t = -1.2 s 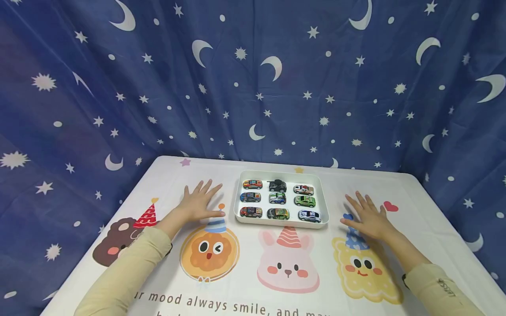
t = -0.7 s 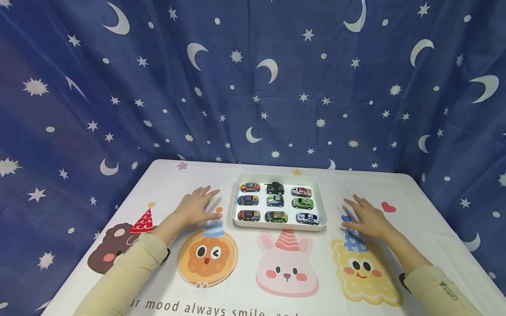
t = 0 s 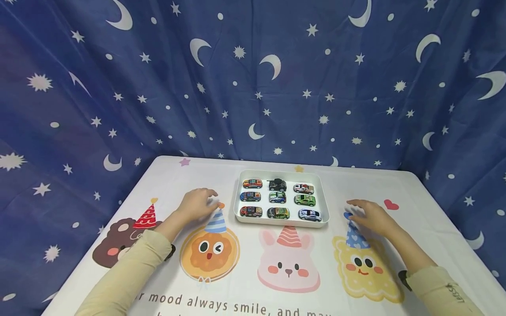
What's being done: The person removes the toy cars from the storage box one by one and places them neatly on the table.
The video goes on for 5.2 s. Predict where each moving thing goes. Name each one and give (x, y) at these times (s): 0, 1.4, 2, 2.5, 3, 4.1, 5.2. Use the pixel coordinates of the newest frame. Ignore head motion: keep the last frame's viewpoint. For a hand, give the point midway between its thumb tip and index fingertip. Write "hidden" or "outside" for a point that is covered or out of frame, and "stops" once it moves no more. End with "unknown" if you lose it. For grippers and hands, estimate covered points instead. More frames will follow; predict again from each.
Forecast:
left hand: (217, 199) (231, 192) (236, 195) stops
right hand: (346, 211) (315, 197) (299, 190) (286, 184) (271, 179) (249, 182) (254, 181)

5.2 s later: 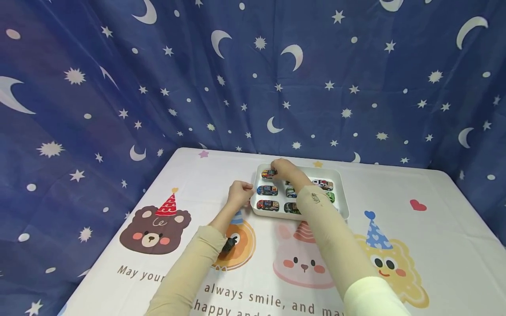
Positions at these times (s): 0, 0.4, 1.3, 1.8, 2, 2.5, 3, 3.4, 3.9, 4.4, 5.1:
orange toy car: (269, 174) (272, 172) (282, 170) (288, 174) (292, 176) (300, 179) (322, 183) (335, 183) (352, 184) (356, 184) (355, 187)
right hand: (272, 176) (274, 174) (282, 173) (288, 175) (291, 177) (303, 180) (321, 183) (336, 183) (352, 184) (356, 184) (355, 189)

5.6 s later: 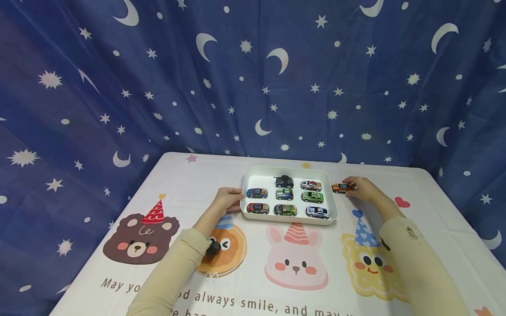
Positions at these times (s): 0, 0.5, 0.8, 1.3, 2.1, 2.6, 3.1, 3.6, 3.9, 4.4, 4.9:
right hand: (343, 188) (340, 185) (337, 183) (331, 181) (308, 185) (289, 184) (275, 179) (260, 181) (254, 182) (255, 188) (259, 194)

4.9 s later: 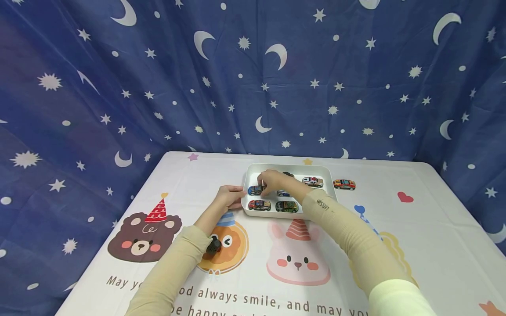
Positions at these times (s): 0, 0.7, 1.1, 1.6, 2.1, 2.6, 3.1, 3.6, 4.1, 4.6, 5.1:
blue toy car: (257, 190) (257, 187) (259, 184) (267, 185) (272, 183) (287, 178) (305, 174) (320, 178) (335, 184) (348, 190) (348, 195)
right hand: (260, 192) (262, 188) (264, 185) (269, 186) (274, 184) (289, 179) (308, 175) (323, 179) (337, 184) (350, 189) (350, 194)

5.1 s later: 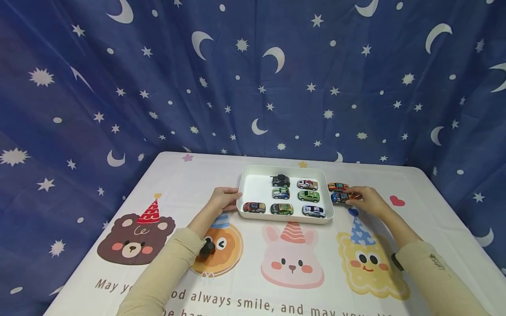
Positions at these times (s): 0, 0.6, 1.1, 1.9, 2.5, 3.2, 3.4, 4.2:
right hand: (344, 197) (343, 199) (343, 199) (343, 198) (340, 195) (330, 190) (325, 189) (292, 192)

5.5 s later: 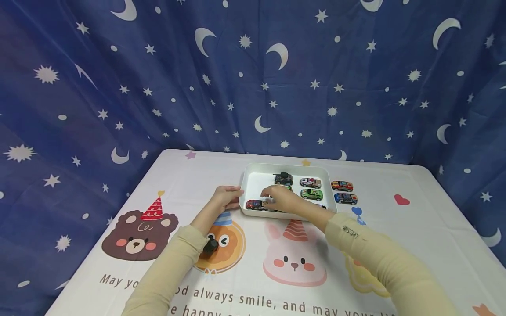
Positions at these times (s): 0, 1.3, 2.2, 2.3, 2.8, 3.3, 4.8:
red and black toy car: (256, 205) (255, 202) (257, 199) (257, 199) (259, 201) (265, 200) (312, 203)
right hand: (262, 202) (255, 205) (256, 201) (256, 201) (257, 202) (263, 201) (309, 203)

